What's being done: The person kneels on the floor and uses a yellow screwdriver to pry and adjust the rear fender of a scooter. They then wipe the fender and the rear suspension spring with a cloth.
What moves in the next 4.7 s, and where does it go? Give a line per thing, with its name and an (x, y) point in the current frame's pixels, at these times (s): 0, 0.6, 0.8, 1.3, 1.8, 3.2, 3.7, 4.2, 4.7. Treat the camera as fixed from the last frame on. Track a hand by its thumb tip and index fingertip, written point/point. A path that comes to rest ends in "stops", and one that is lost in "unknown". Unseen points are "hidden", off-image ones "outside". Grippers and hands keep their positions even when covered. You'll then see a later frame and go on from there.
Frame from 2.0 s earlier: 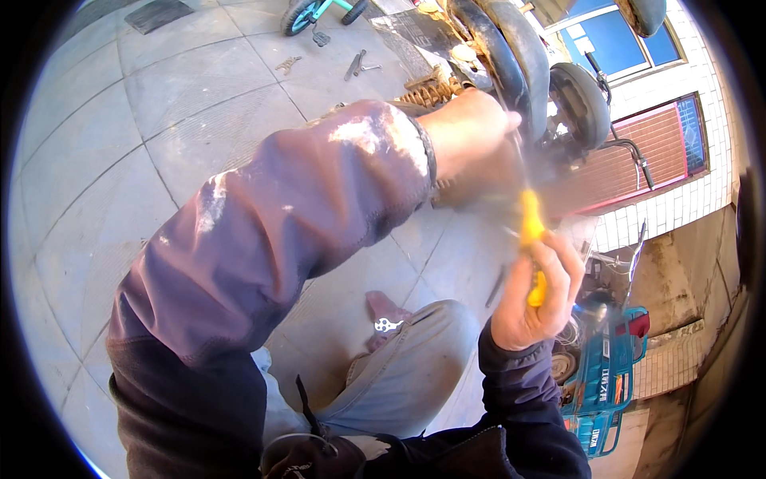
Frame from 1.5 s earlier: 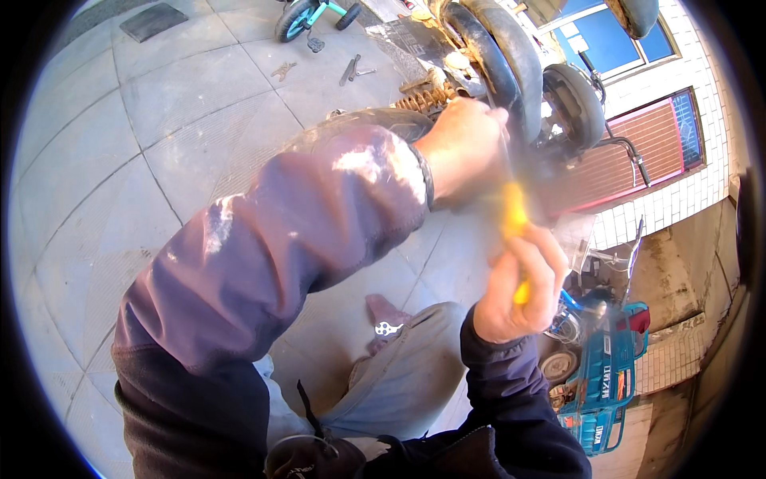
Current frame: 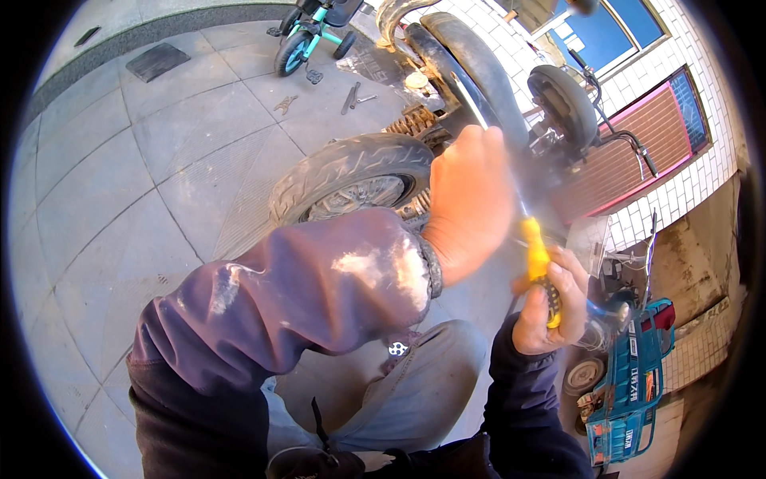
yellow-handled screwdriver: (533, 232) (513, 208) (515, 198) (551, 201) (534, 182) (499, 169) (495, 184) (465, 199) (493, 29)
left hand: (496, 132)/(496, 163) (467, 112)/(472, 141) (464, 110)/(473, 139) (492, 133)/(497, 166) (479, 110)/(487, 144) (513, 240)/(511, 236) (427, 243)/(424, 240) (417, 24)/(388, 18) (361, 4)/(360, 24)
right hand: (533, 284)/(552, 265) (521, 262)/(536, 239) (530, 256)/(548, 232) (560, 257)/(617, 232) (530, 237)/(592, 214) (497, 225)/(544, 190) (491, 243)/(524, 215) (458, 259)/(455, 245) (484, 3)/outside

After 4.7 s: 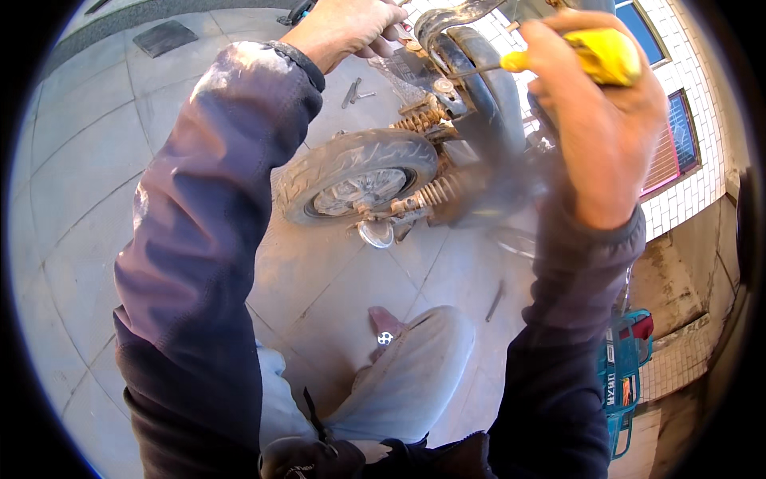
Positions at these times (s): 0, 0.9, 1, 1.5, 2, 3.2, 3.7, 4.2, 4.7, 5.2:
yellow-handled screwdriver: (529, 60) (611, 84) (573, 69) (581, 103) (479, 114) (467, 163) (503, 170) (511, 181) (539, 194) (519, 170)
left hand: (404, 10)/(398, 28) outside outside outside outside outside outside outside outside outside
right hand: (527, 40)/(540, 27) (683, 80)/(661, 61) (639, 59)/(627, 54) (645, 101)/(643, 90) (486, 146)/(521, 116) (463, 216)/(496, 187) (490, 219)/(526, 199) (505, 230)/(539, 207) (539, 247)/(581, 229) (516, 217)/(558, 194)

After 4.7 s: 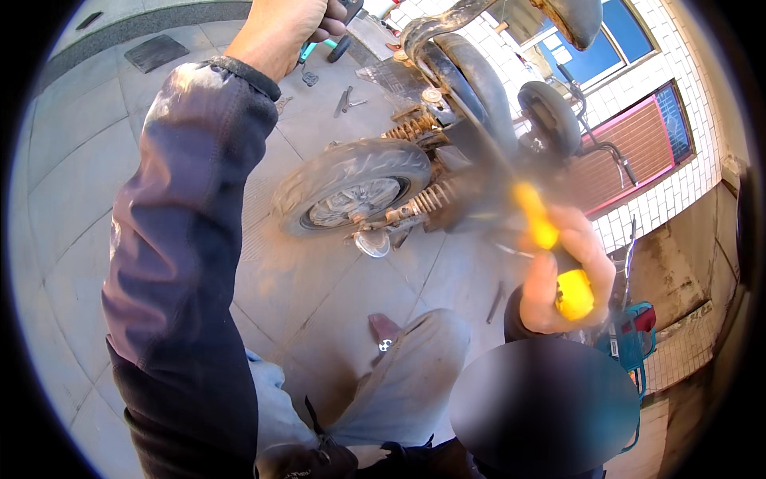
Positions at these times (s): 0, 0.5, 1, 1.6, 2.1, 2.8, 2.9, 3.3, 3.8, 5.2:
yellow-handled screwdriver: (528, 200) (506, 176) (564, 177) (494, 108) (476, 108) (476, 112) (479, 113) (480, 123) (455, 157) (476, 111)
left hand: outside/(341, 4) outside/(350, 9) outside/(348, 10) (429, 25)/(413, 16) (423, 44)/(412, 19) (424, 39)/(410, 21) (427, 40)/(413, 23) (420, 29)/(413, 26) (443, 42)/(398, 46) (442, 44)/(413, 33)
right hand: (530, 252)/(571, 232) (506, 223)/(547, 199) (592, 219)/(616, 197) (495, 126)/(519, 101) (460, 130)/(490, 108) (455, 134)/(487, 114) (462, 132)/(493, 113) (480, 162)/(503, 137) (416, 216)/(460, 182) (451, 159)/(469, 129)

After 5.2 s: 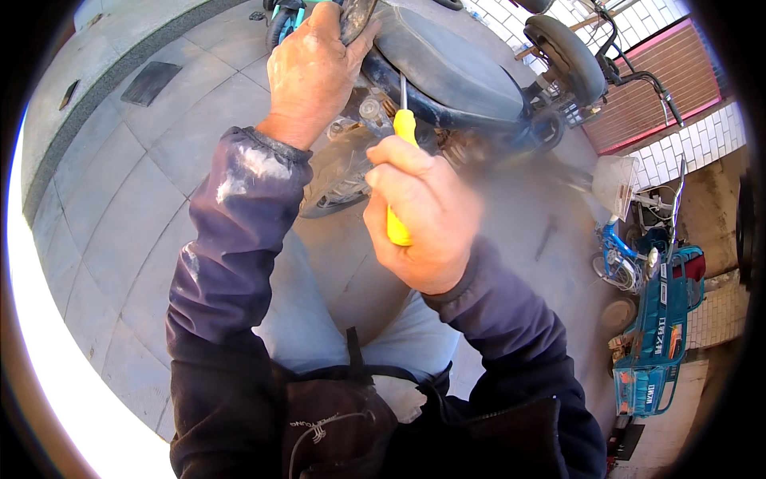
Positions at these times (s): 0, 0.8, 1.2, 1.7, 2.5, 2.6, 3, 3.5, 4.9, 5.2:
yellow-handled screwdriver: (405, 129) (447, 89) (462, 83) (475, 78) (472, 81) (468, 81) (459, 84) (572, 215) (509, 189) (527, 163)
left hand: (375, 28)/(340, 27) (367, 25)/(335, 32) (374, 31)/(341, 32) (367, 37)/(345, 30) (387, 54)/(348, 30) (389, 53)/(346, 33) (398, 49)/(348, 32) stops
right hand: (388, 188)/(385, 169) (486, 132)/(483, 111) (510, 125)/(502, 106) (528, 121)/(520, 97) (523, 123)/(518, 98) (520, 121)/(514, 97) (506, 126)/(498, 103) (599, 300)/(615, 268) (510, 255)/(513, 244) (559, 222)/(562, 188)

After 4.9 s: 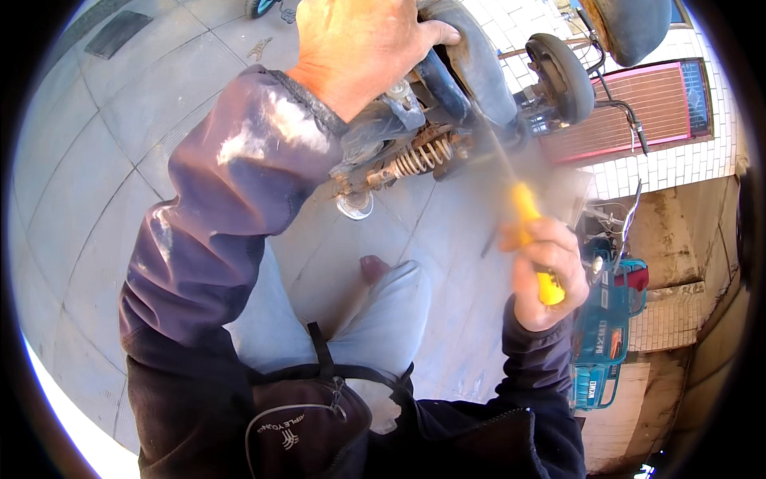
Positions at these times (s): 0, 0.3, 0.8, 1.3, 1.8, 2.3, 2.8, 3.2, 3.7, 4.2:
yellow-handled screwdriver: (522, 198) (545, 178) (564, 154) (553, 168) (567, 237) (578, 213) (532, 238) (522, 238) (561, 216) (588, 203)
left hand: (439, 32)/outside (437, 32)/(391, 1) (433, 31)/outside (432, 34)/outside (430, 32)/(379, 6) (430, 31)/(384, 4) (426, 33)/outside (435, 114)/(482, 71) (451, 87)/(488, 43) (455, 81)/(504, 54)
right hand: (513, 258)/(525, 250) (566, 235)/(573, 206) (604, 204)/(602, 168) (595, 231)/(600, 194) (585, 295)/(597, 264) (595, 276)/(601, 250) (540, 288)/(558, 266) (521, 288)/(540, 271) (578, 264)/(585, 235) (614, 258)/(610, 221)

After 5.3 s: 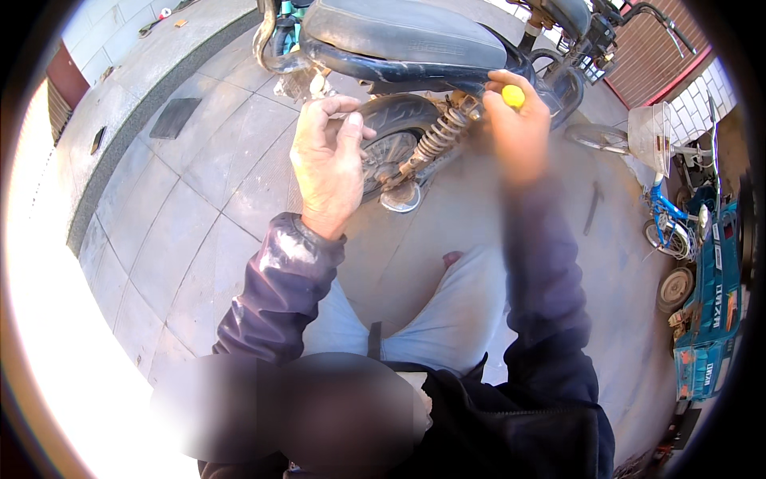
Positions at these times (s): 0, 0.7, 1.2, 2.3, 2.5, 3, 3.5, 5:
yellow-handled screwdriver: (510, 96) (482, 84) (477, 93) (478, 95) (486, 95) (488, 93) (484, 95) (480, 95)
left hand: (350, 108)/(352, 97) (376, 108)/(371, 71) (394, 128)/(402, 88) (382, 121)/(393, 97) (378, 113)/(388, 95) (400, 107)/(404, 89) (399, 94)/(416, 76) (400, 90)/(414, 84)
right hand: (489, 95)/(491, 83) (468, 84)/(475, 53) (465, 93)/(475, 56) (468, 96)/(477, 54) stops

